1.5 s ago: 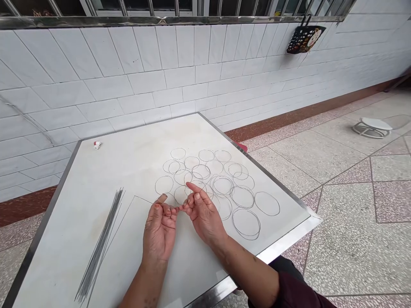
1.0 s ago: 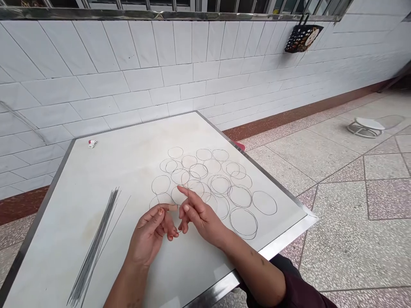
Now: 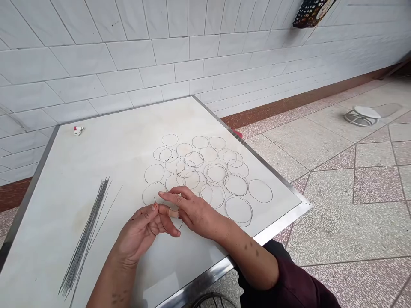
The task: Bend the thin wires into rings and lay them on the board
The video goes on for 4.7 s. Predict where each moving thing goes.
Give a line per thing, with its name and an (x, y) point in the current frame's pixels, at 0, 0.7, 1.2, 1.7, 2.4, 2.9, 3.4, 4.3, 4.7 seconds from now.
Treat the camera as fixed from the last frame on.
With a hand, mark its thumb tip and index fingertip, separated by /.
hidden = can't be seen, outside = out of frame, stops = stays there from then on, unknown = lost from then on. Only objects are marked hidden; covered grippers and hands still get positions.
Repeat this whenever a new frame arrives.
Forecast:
thin metal wire: (169, 215) (169, 216) (170, 220) (172, 219) (177, 217) (178, 220) (181, 211) (184, 213) (176, 203)
left hand: (159, 203)/(176, 215) (164, 208)/(176, 217) (166, 208)/(174, 222) (166, 206)/(173, 216) (169, 208)/(174, 215) (169, 207)/(174, 214) (174, 208)/(179, 213) (174, 209)/(174, 214) (164, 206)/(161, 211)
right hand: (183, 210)/(161, 194) (182, 211)/(160, 199) (177, 209)/(163, 200) (174, 202)/(170, 204) (175, 200)/(173, 204) (174, 202)/(171, 207) (176, 199)/(173, 202) (175, 199)/(172, 203) (170, 241)/(170, 180)

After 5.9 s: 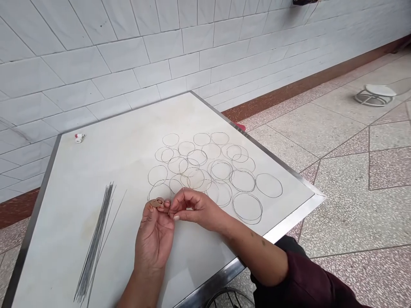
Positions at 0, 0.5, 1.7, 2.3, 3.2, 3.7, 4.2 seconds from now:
thin metal wire: (170, 197) (169, 193) (166, 196) (163, 198) (168, 203) (171, 205) (173, 205)
left hand: (155, 204)/(156, 210) (162, 202)/(165, 205) (159, 203)/(155, 207) (154, 203)/(152, 209) (159, 205)/(155, 213) (163, 207)/(158, 213) (164, 206)/(160, 212)
right hand: (172, 219)/(174, 210) (172, 215)/(175, 211) (176, 211)/(180, 208) (179, 206)/(181, 205) (184, 197)/(184, 199) (186, 196)/(185, 195) (187, 191)/(185, 198)

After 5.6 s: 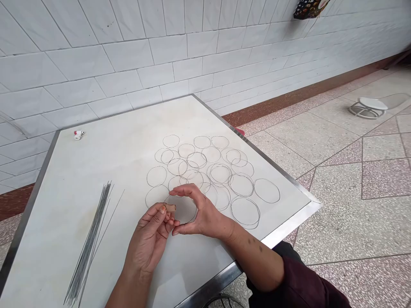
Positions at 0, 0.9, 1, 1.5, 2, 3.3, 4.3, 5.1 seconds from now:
thin metal wire: (180, 210) (182, 209) (181, 209) (187, 221) (185, 221) (184, 225) stops
left hand: (167, 208)/(169, 211) (163, 206)/(171, 205) (162, 206)/(172, 204) (175, 213)/(180, 218) (176, 213)/(181, 220) (176, 213)/(179, 224) (176, 213)/(182, 215) (176, 214)/(182, 216)
right hand: (172, 239)/(173, 193) (175, 240)/(176, 190) (174, 240)/(175, 191) (181, 212)/(177, 208) (184, 209)/(180, 213) (183, 212)/(173, 215) (185, 207)/(177, 210) (188, 205)/(179, 207)

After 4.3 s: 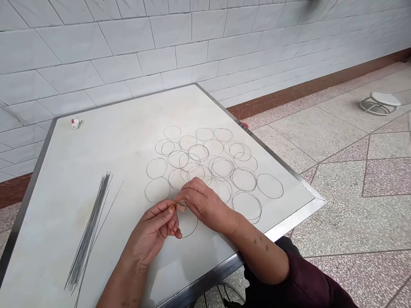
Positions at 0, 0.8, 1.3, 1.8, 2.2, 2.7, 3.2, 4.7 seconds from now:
thin metal wire: (184, 220) (185, 218) (185, 211) (188, 224) (189, 225) (192, 227) (192, 224) (200, 225)
left hand: (175, 207)/(182, 208) (176, 208)/(181, 209) (175, 207)/(178, 205) (175, 206)/(178, 216) (179, 207)/(177, 218) (179, 208)/(179, 219) (180, 209)/(180, 218) (188, 213)/(186, 220)
right hand: (185, 200)/(176, 203) (188, 198)/(178, 200) (192, 191)/(181, 194) (182, 204)/(180, 202) (183, 204)/(184, 204) (181, 210)/(182, 203) (183, 206)/(182, 209) (189, 207)/(186, 210)

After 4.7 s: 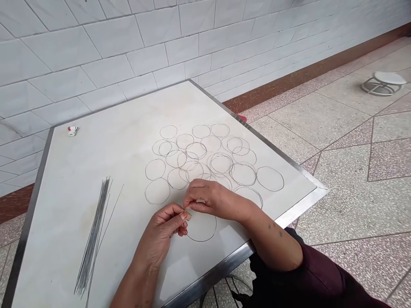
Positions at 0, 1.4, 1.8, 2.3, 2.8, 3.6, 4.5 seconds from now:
thin metal wire: (200, 224) (187, 203) (182, 198) (168, 191) (168, 191) (167, 188) (176, 191)
left hand: (187, 213)/(186, 220) (176, 208)/(176, 209) (169, 205)/(167, 203) (159, 200)/(160, 203) (162, 201)/(160, 204) (158, 199)/(157, 203) (167, 199)/(166, 203)
right hand: (188, 207)/(186, 210) (192, 189)/(191, 191) (189, 185)/(191, 186) (173, 206)/(174, 206) (173, 205)/(175, 207) (173, 201)/(177, 204) (170, 221)/(184, 165)

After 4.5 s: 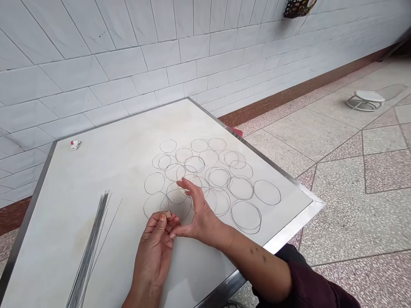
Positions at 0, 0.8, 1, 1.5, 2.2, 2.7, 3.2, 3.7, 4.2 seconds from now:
thin metal wire: (176, 205) (180, 209) (180, 209) (181, 209) (180, 209) (186, 230) (181, 229) (189, 172) (182, 147)
left hand: (167, 214)/(166, 218) (171, 217)/(172, 224) (171, 217)/(172, 224) (167, 215)/(175, 216) (169, 216)/(172, 219) (176, 222)/(178, 236) (175, 221)/(176, 233) (148, 209)/(155, 206) (149, 210)/(151, 204)
right hand: (169, 237)/(183, 180) (170, 234)/(180, 184) (170, 234)/(179, 185) (171, 230)/(182, 182) (169, 234)/(184, 182) (178, 220)/(176, 222) (183, 220)/(182, 220) (188, 178)/(187, 180) (181, 143)/(184, 141)

